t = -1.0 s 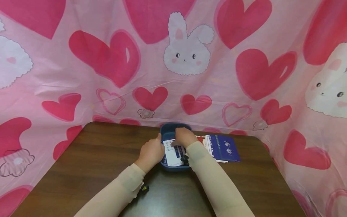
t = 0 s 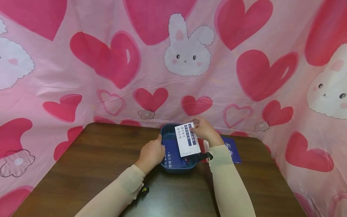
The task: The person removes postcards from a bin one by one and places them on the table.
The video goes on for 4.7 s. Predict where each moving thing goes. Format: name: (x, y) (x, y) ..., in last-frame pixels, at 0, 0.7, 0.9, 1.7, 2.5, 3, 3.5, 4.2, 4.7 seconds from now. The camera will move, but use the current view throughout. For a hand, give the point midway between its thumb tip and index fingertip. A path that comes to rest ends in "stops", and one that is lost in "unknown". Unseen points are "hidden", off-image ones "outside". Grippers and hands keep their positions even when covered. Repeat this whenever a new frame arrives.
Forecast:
white postcard with blue text bars: (188, 139) (204, 135) (214, 135) (230, 142) hidden hidden (233, 150) stops
right hand: (190, 126) (207, 121) (216, 121) (235, 129) unknown

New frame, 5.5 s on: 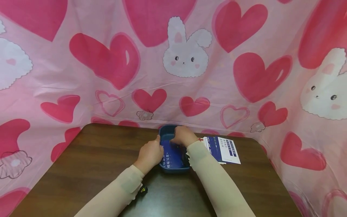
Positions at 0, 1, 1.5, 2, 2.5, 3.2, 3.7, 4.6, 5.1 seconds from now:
blue postcard with white text along its edge: (172, 155) (176, 152) (182, 143) (192, 137) (202, 135) (222, 137) (232, 143) (231, 149) (230, 149)
right hand: (172, 141) (178, 140) (183, 129) (195, 123) (204, 121) (226, 124) (238, 132) (237, 142) (233, 141)

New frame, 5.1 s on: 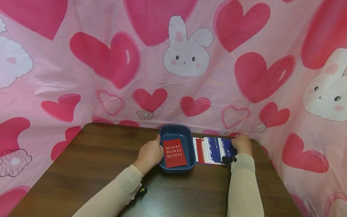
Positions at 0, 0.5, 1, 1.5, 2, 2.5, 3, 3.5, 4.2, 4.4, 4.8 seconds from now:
red MONEY postcard: (175, 153) (175, 153) (175, 153) (175, 153) (174, 154) (175, 149) (190, 139) (212, 135) (234, 143) (235, 146) (235, 149)
right hand: (234, 141) (217, 127) (190, 126) (174, 141) (173, 145) (177, 137) (193, 125) (214, 122) (239, 133) (241, 137) (240, 141)

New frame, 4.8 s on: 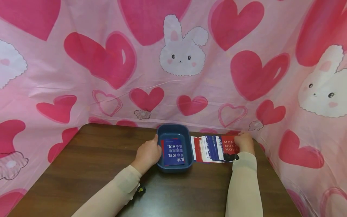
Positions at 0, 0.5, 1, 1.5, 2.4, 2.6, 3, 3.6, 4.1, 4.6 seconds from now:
blue postcard with rows of large Chinese characters: (174, 152) (174, 152) (174, 152) (174, 152) (174, 153) (174, 153) (173, 152) (179, 139) (194, 131) (210, 129)
right hand: (237, 139) (236, 143) (230, 137) (208, 125) (171, 140) (169, 144) (173, 141) (181, 126) (198, 119) (216, 118)

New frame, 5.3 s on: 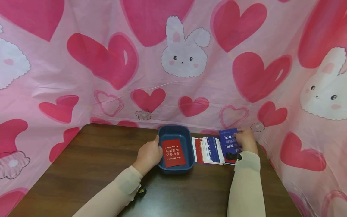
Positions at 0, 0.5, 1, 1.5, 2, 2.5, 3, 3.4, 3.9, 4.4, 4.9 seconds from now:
blue postcard with rows of large Chinese characters: (230, 142) (231, 146) (231, 150) (232, 152) (232, 152) (232, 152) (232, 152) (232, 152) (232, 152) (232, 152) hidden
red Be Myself postcard: (173, 153) (173, 153) (173, 153) (173, 153) (173, 153) (173, 153) (173, 154) (172, 154) (172, 153) (178, 140) (204, 131)

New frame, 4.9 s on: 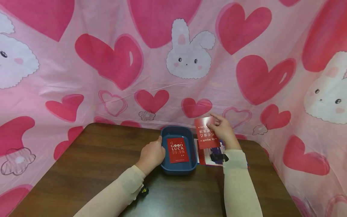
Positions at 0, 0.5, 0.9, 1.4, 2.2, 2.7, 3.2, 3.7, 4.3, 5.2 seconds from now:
red Be Myself postcard: (207, 133) (232, 139) (238, 148) (237, 149) (237, 153) stops
red GOOD LUCK postcard: (178, 150) (178, 150) (178, 150) (178, 150) (178, 150) (178, 150) (176, 151) (175, 153) (173, 153) (196, 136)
right hand: (209, 118) (238, 128) (243, 138) unknown

